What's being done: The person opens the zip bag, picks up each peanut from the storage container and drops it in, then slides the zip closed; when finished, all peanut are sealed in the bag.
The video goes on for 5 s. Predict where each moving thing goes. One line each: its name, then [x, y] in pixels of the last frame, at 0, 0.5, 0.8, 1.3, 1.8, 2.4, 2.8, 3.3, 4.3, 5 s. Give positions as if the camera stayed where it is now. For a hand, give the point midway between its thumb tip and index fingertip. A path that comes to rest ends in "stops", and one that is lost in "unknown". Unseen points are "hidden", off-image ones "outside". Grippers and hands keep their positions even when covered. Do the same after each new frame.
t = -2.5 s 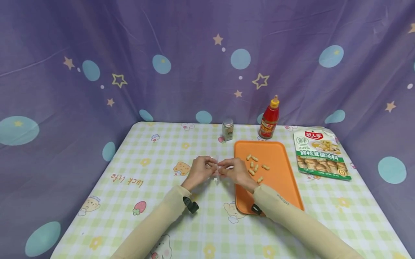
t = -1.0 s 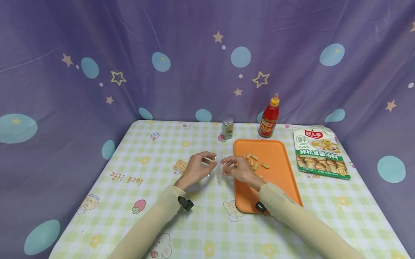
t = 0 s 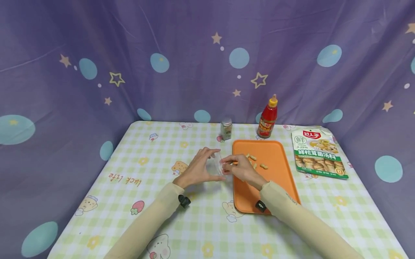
peanut in shell: [263, 166] [263, 166] [263, 166] [263, 166] [263, 166] [263, 166] [263, 166] [262, 165] [243, 162] [229, 163]
right hand: [217, 164] [217, 160] [213, 162] [214, 159] [224, 157] [247, 157] [257, 160] [258, 165] [240, 163] [224, 163]

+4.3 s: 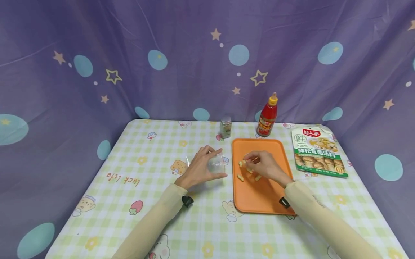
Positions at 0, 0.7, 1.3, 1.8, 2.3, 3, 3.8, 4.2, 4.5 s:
peanut in shell: [243, 162] [229, 162] hidden hidden hidden hidden hidden hidden hidden
peanut in shell: [257, 177] [257, 177] [257, 177] [257, 177] [257, 177] [255, 180] [248, 174] [236, 164] [229, 160]
right hand: [240, 162] [223, 163] [221, 163] [231, 161] [247, 165] [250, 181] [243, 175] [231, 165] [224, 162]

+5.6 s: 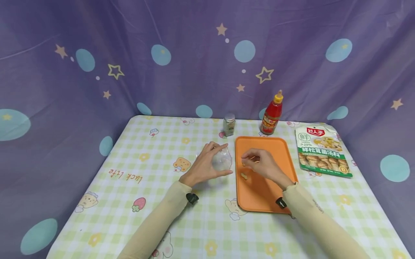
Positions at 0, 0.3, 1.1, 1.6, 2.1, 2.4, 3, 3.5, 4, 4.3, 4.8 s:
peanut in shell: [244, 176] [244, 176] [242, 176] [242, 172] [236, 160] [229, 161] hidden hidden hidden hidden hidden
right hand: [237, 159] [243, 165] [237, 177] [238, 173] [231, 162] [224, 161] [224, 162] [237, 160] [248, 165] [247, 168] [244, 170]

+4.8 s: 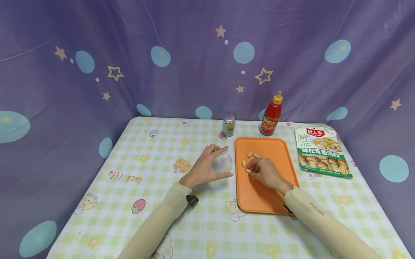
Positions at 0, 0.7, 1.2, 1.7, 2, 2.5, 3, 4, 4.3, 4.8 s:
peanut in shell: [248, 170] [244, 167] [233, 161] hidden hidden hidden hidden hidden hidden hidden
peanut in shell: hidden hidden hidden hidden hidden hidden [257, 165] [258, 166] [256, 167] [244, 163]
right hand: [243, 171] [240, 168] [228, 163] [223, 164] [226, 163] [240, 162] [252, 162] [252, 166] [251, 168] [239, 165]

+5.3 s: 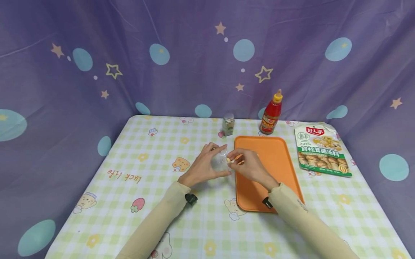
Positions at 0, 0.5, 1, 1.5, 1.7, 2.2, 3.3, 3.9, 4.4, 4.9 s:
peanut in shell: hidden hidden hidden hidden hidden [255, 153] [253, 154] [235, 158] [224, 162] hidden
right hand: [223, 162] [221, 162] [227, 161] [242, 160] [247, 158] [249, 152] [248, 155] [230, 159] [221, 162] [229, 157]

